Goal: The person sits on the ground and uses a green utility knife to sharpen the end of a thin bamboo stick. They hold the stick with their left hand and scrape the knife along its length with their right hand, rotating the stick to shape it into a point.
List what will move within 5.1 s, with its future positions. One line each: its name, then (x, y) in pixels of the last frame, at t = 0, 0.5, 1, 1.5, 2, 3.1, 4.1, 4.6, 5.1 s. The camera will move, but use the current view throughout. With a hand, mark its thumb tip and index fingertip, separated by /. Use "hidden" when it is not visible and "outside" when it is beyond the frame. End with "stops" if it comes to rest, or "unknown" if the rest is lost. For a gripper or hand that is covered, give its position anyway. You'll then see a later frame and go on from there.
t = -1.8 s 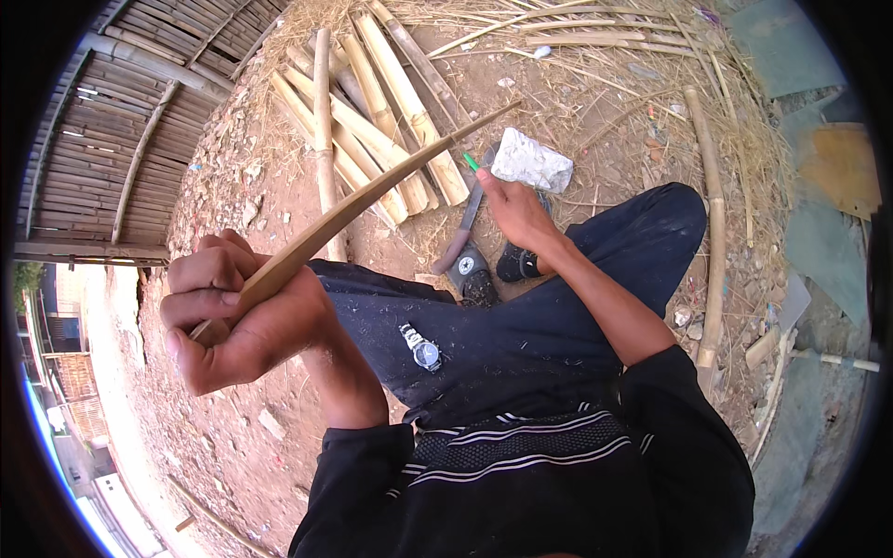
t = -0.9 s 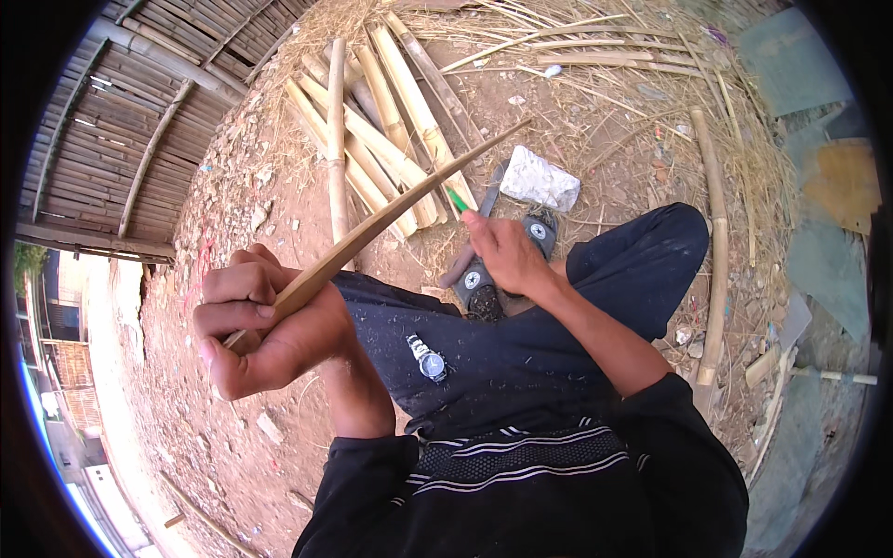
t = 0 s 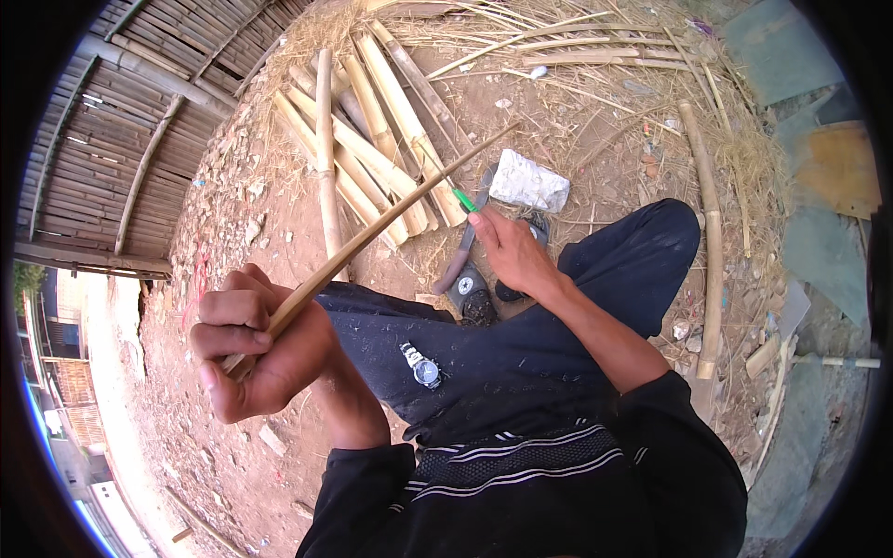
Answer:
thin bamboo stick: (368, 234) (360, 239) (375, 231) (345, 211) (348, 232) (354, 229) (353, 221) (346, 230) (347, 219)
green utility knife: (465, 201) (430, 230) (498, 186) (408, 208) (435, 234) (435, 216) (446, 202) (407, 208) (472, 179)
left hand: (202, 373)/(246, 347) (197, 366)/(241, 341) (203, 362)/(246, 337) (170, 312)/(205, 307) (173, 328)/(227, 324) (188, 318)/(231, 319) (179, 306)/(223, 312) (182, 309)/(224, 312) (168, 284)/(219, 292)
right hand: (469, 222)/(473, 223) (449, 234)/(460, 237) (490, 201)/(499, 210) (435, 218)/(451, 221) (452, 254)/(469, 256) (435, 246)/(449, 257) (450, 219)/(471, 231) (426, 223)/(452, 236) (481, 190)/(494, 229)

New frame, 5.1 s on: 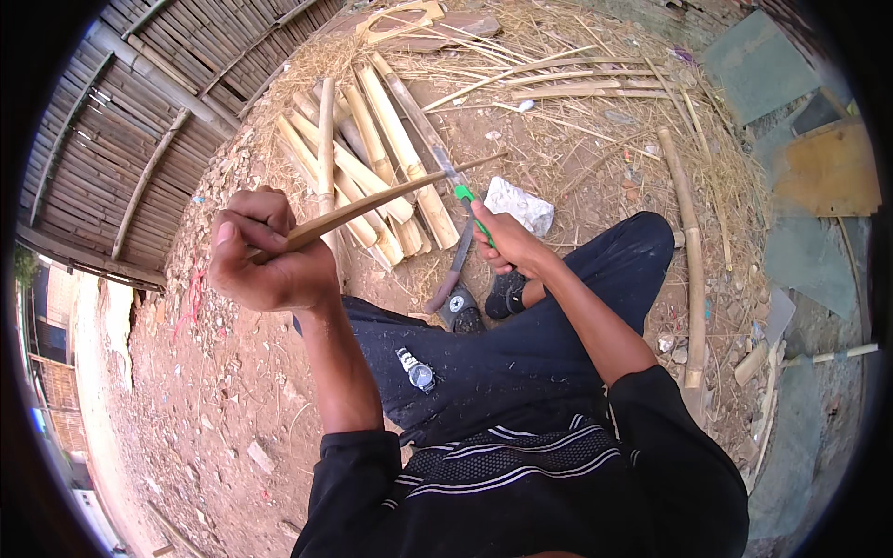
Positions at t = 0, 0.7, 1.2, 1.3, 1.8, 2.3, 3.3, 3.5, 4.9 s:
thin bamboo stick: (374, 201) (378, 196) (364, 195) (364, 194) (348, 194) (364, 199) (361, 220) (356, 230) (379, 218)
green utility knife: (466, 197) (494, 191) (439, 195) (456, 189) (521, 159) (431, 217) (418, 239) (404, 260) (459, 209)
left hand: (214, 235)/(254, 254) (180, 233)/(222, 260) (169, 234)/(206, 255) (168, 233)/(207, 255) (151, 240)/(197, 253) (161, 266)/(224, 268) (188, 310)/(258, 294) (194, 311)/(256, 296) (206, 303)/(259, 299)
right hand: (474, 206)/(485, 242) (492, 196)/(505, 215) (457, 205)/(466, 213) (465, 202)/(474, 206) (522, 168)/(528, 186) (445, 243)/(451, 262) (431, 259)/(446, 279) (417, 282)/(439, 297) (461, 228)/(484, 263)

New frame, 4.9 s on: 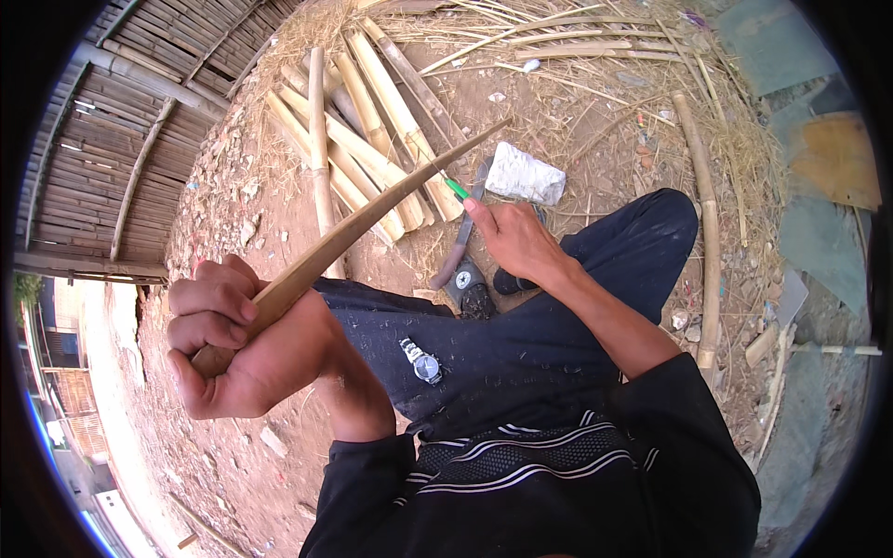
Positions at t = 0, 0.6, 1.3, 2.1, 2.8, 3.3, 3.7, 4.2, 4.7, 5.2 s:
thin bamboo stick: (356, 226) (329, 235) (337, 238) (342, 241) (336, 241) (339, 239) (343, 239) (350, 240) stops
green utility knife: (458, 190) (448, 200) (435, 222) (441, 223) (442, 219) (423, 221) (503, 211) (525, 220) (525, 215) (512, 210)
left hand: (172, 361)/(227, 344) (165, 340)/(217, 328) (170, 363)/(229, 344) (180, 368)/(237, 352) (177, 362)/(235, 346) (178, 358)/(236, 348) (178, 369)/(238, 349) (185, 372)/(242, 352) stops
right hand: (460, 213)/(489, 250) (451, 228)/(472, 251) (437, 280)/(458, 273) (456, 234)/(460, 266) (456, 235)/(441, 203) (443, 237)/(439, 230) (484, 269)/(455, 192) (499, 272)/(471, 191) (496, 266)/(466, 203) (491, 263)/(454, 207)

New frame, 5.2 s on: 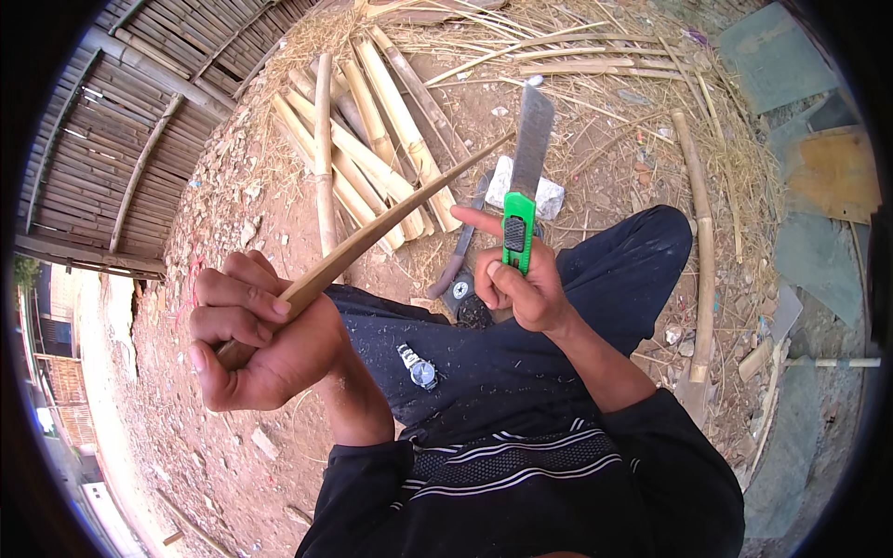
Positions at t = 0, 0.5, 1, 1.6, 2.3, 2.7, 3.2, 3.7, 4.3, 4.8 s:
thin bamboo stick: (366, 237) (365, 239) (369, 231) (361, 223) (347, 204) (338, 212) (325, 212) (328, 218) (318, 216) (339, 221)
green utility knife: (518, 219) (491, 204) (483, 206) (463, 190) (483, 185) (468, 176) (449, 187) (449, 178) (421, 194) (442, 205)
left hand: (194, 354)/(255, 341) (197, 359)/(256, 341) (189, 344)/(255, 329) (178, 337)/(244, 323) (164, 297)/(215, 290) (168, 315)/(217, 304) (165, 315)/(216, 305) (170, 318)/(221, 307) (167, 307)/(217, 297) (170, 324)/(228, 312)
right hand: (495, 269)/(462, 214) (508, 226)/(464, 219) (485, 220)/(491, 231) (475, 201)/(479, 219) (484, 195)/(491, 212) (470, 184)/(479, 200) (456, 203)/(460, 200) (464, 184)/(480, 201) (435, 211)/(453, 230) (459, 221)/(472, 236)

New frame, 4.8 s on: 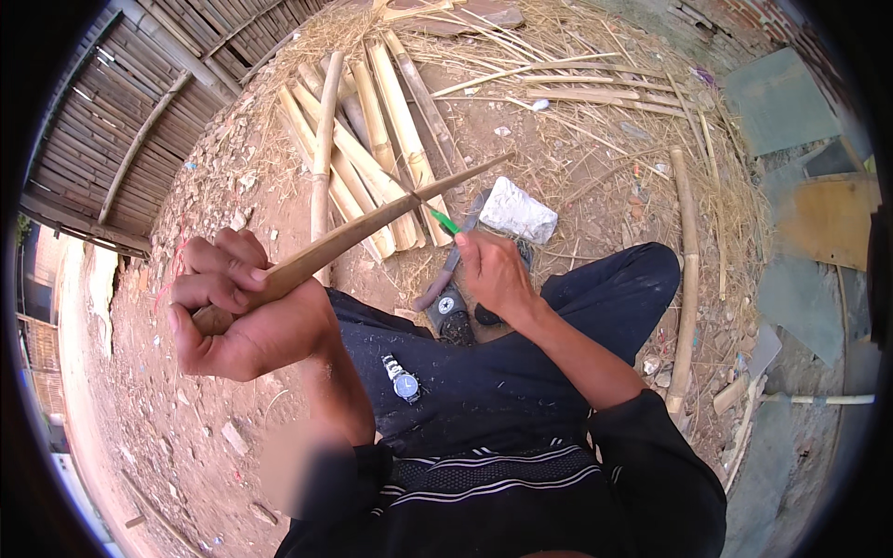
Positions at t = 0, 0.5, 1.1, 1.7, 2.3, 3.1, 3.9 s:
thin bamboo stick: (356, 230) (344, 220) (340, 214) (357, 227) (363, 233) (366, 223) (319, 236)
green utility knife: (445, 222) (420, 224) (424, 227) (453, 208) (493, 201) (445, 212) (440, 206)
left hand: (167, 315)/(230, 309) (155, 292)/(207, 285) (150, 281)/(199, 274) (164, 305)/(226, 298) (172, 302)/(242, 297) (166, 327)/(228, 320) (77, 344)/(120, 356)
right hand: (460, 239)/(470, 255) (439, 243)/(455, 265) (442, 244)/(456, 263) (463, 225)/(477, 247) (497, 214)/(509, 236) (467, 210)/(480, 236) (454, 221)/(478, 247)

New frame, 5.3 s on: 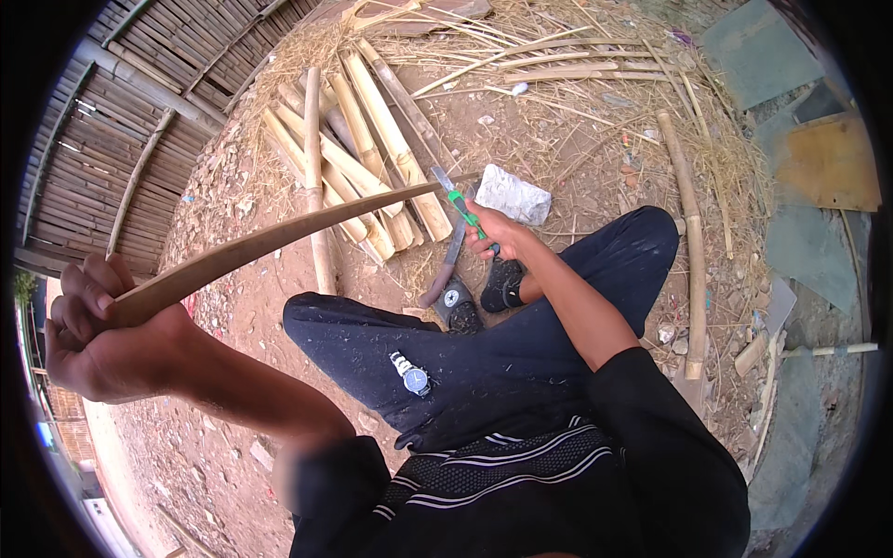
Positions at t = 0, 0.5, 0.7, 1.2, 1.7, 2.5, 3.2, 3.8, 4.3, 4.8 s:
thin bamboo stick: (286, 233) (308, 243) (302, 255) (303, 245) (323, 245) (296, 234) (298, 243) (304, 242) (277, 256) (316, 253)
green utility knife: (459, 202) (433, 211) (390, 254) (399, 220) (437, 214) (400, 225) (483, 187) (415, 214) (377, 258) (440, 224)
left hand: (57, 313)/(87, 334) (109, 356)/(162, 370) (109, 372)/(163, 380) (109, 350)/(156, 353) (117, 367)/(174, 381) (110, 337)/(140, 341) (108, 351)/(154, 357) (112, 359)/(165, 361) (111, 356)/(161, 370) (120, 375)/(182, 376)
right hand: (469, 194)/(473, 233) (434, 233)/(454, 259) (410, 258)/(434, 277) (412, 240)/(438, 259) (444, 229)/(468, 262) (408, 242)/(436, 268) (490, 196)/(507, 215) (425, 239)/(438, 246) (403, 273)/(420, 277) (448, 243)/(460, 257)

